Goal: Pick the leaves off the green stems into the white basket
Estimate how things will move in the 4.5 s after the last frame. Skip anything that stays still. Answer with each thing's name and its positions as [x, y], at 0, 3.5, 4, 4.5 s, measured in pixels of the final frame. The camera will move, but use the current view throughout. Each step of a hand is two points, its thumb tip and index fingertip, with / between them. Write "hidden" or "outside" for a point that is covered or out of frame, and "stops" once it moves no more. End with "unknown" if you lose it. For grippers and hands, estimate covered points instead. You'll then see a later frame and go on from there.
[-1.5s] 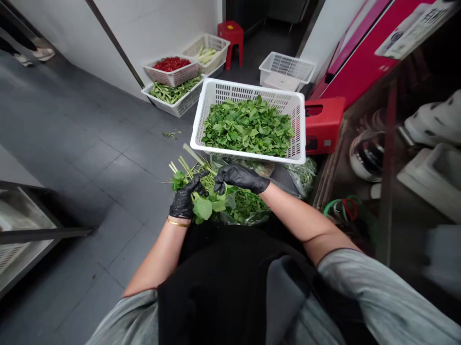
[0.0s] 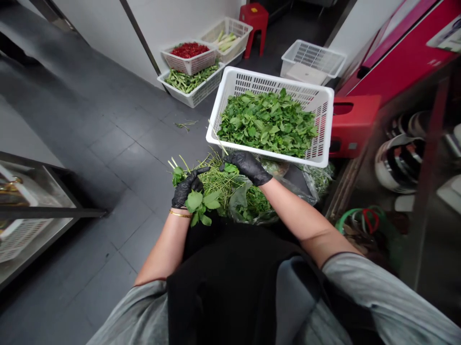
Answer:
small bunch of leafy green stems: [196, 192] [207, 186] [209, 184] [214, 186]
left hand: [201, 170]/[206, 170] [204, 161]/[219, 169] [205, 170]/[208, 170] [203, 163]/[219, 170]
right hand: [219, 157]/[221, 168] [215, 176]/[218, 178] [219, 170]/[225, 173] [216, 183]/[215, 178]

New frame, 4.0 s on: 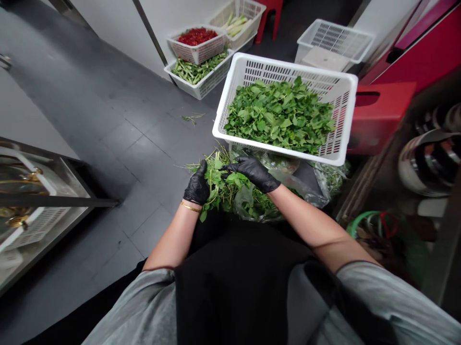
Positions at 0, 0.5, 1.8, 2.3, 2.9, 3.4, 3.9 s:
small bunch of leafy green stems: [214, 180] [219, 182] [215, 172] [219, 167] [225, 162] [222, 156] [218, 164]
left hand: [210, 165]/[214, 165] [208, 158]/[225, 166] [224, 173]/[218, 172] unknown
right hand: [225, 166]/[231, 169] [221, 179]/[220, 174] [223, 175]/[224, 177] [278, 99]/[287, 93] [217, 144]/[220, 148] [231, 154]/[240, 136] [255, 119]/[261, 130]

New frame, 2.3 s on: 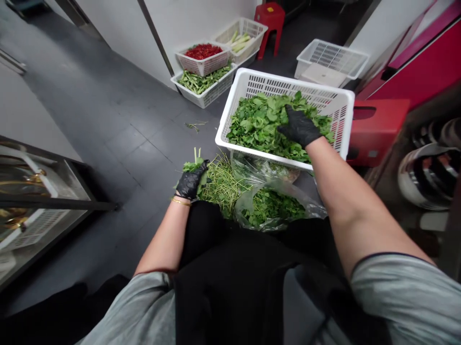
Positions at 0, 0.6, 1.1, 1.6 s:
small bunch of leafy green stems: [223, 174] [229, 169] [226, 164] [222, 172]
right hand: [281, 111]/[290, 105] [222, 152]/[224, 155] [236, 162]/[244, 145] [259, 129]/[264, 139]

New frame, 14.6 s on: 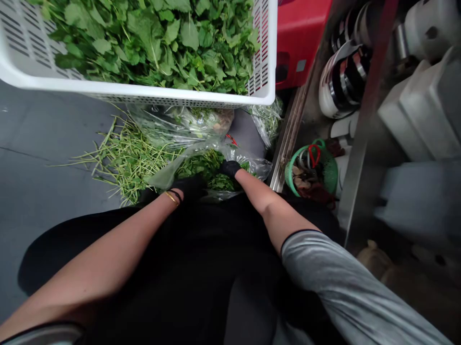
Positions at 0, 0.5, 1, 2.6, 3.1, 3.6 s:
large bunch of leafy green stems: hidden hidden [228, 164] [27, 204] outside [88, 192]
left hand: [204, 193]/[202, 189] [202, 193]/[202, 187] [201, 193]/[201, 189] [54, 183]/[76, 167] unknown

